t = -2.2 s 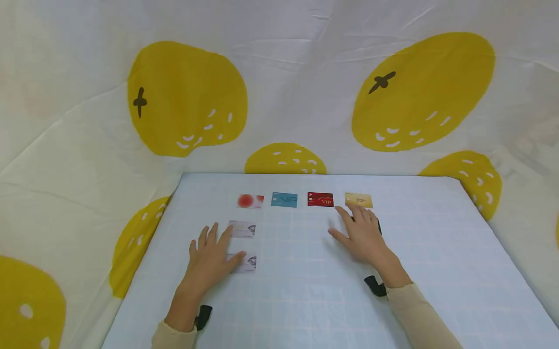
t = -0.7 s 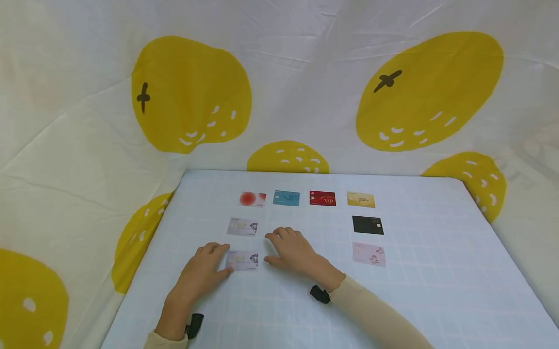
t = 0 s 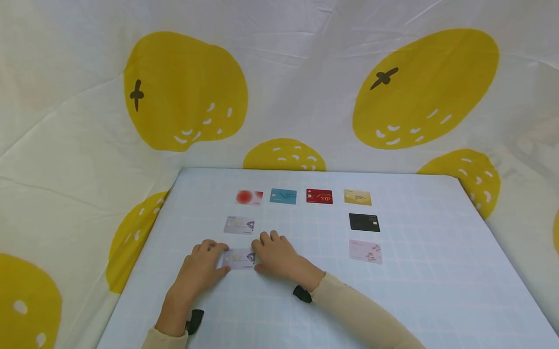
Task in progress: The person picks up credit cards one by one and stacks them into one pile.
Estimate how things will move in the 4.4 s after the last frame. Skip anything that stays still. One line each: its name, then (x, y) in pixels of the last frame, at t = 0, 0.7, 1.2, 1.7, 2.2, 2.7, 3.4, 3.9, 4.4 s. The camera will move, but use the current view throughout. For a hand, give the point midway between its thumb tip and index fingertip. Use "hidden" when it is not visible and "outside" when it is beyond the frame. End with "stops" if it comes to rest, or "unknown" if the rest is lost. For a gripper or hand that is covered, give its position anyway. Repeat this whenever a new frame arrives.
pale lavender card: (239, 259) (239, 259) (239, 259) (238, 259) (238, 258) (238, 259) (244, 254) (257, 243) (275, 235)
left hand: (226, 262) (226, 262) (226, 261) (225, 262) (226, 262) (223, 257) (227, 251) (239, 242) (258, 233)
right hand: (253, 260) (252, 260) (252, 260) (252, 259) (252, 258) (251, 255) (256, 250) (270, 240) (288, 232)

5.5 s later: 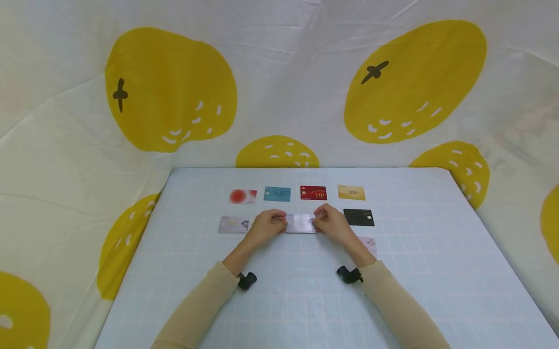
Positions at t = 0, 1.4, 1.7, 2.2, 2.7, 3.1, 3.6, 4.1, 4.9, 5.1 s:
left hand: (286, 221) (285, 221) (271, 219) (241, 218) (218, 216) (217, 221) stops
right hand: (313, 219) (312, 221) (305, 218) (283, 216) (261, 214) (244, 220) (244, 225) stops

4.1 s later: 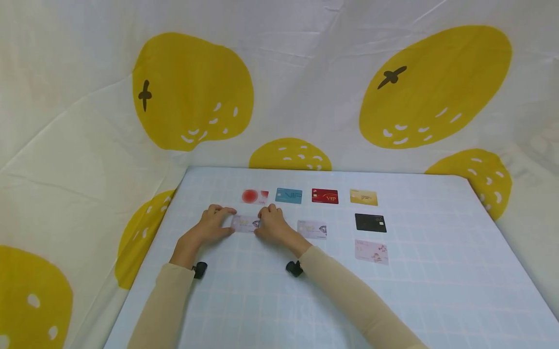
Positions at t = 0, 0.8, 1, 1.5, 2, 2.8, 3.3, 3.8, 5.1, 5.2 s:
pale lavender card: (245, 224) (245, 224) (245, 223) (245, 223) (250, 220) (274, 216) (293, 218) (307, 221) (313, 229) (313, 229)
left hand: (232, 223) (232, 223) (231, 223) (229, 219) (233, 217) (258, 215) (277, 217) (291, 220) (301, 227) (301, 227)
right hand: (255, 225) (254, 224) (255, 224) (256, 221) (262, 216) (287, 212) (306, 215) (319, 216) (325, 224) (325, 225)

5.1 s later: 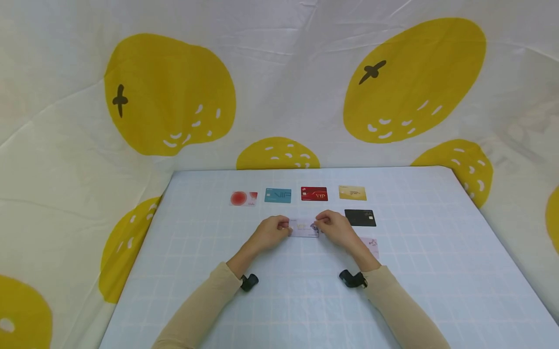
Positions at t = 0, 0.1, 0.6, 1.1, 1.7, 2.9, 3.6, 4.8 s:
left hand: (290, 227) (290, 227) (290, 227) (289, 227) (272, 220) (226, 194) stops
right hand: (315, 223) (315, 223) (314, 223) (313, 222) (300, 212) (254, 195) stops

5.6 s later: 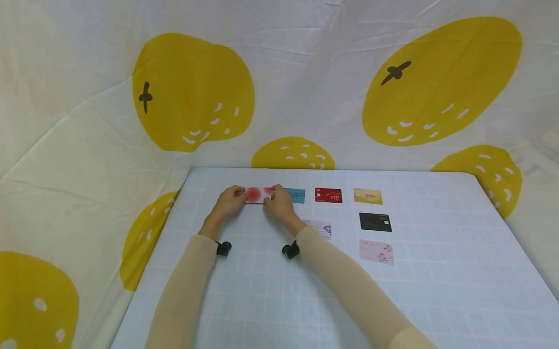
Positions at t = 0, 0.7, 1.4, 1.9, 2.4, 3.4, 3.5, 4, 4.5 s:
white card with red circle: (259, 195) (266, 195) (290, 206) (307, 217) (315, 224) stops
left hand: (242, 193) (250, 192) (273, 203) (290, 215) (300, 222) (302, 227) stops
right hand: (267, 194) (276, 192) (300, 204) (319, 216) (328, 223) stops

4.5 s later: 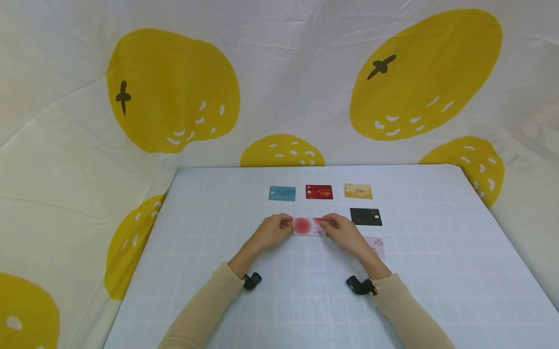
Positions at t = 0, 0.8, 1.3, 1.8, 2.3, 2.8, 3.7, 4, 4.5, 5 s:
left hand: (293, 226) (277, 204) (271, 191) (269, 192) (269, 193) (269, 192) (268, 193) (266, 192) (269, 191) (275, 197)
right hand: (321, 223) (309, 202) (299, 188) (293, 192) (292, 195) (292, 194) (294, 191) (294, 190) (297, 189) (304, 195)

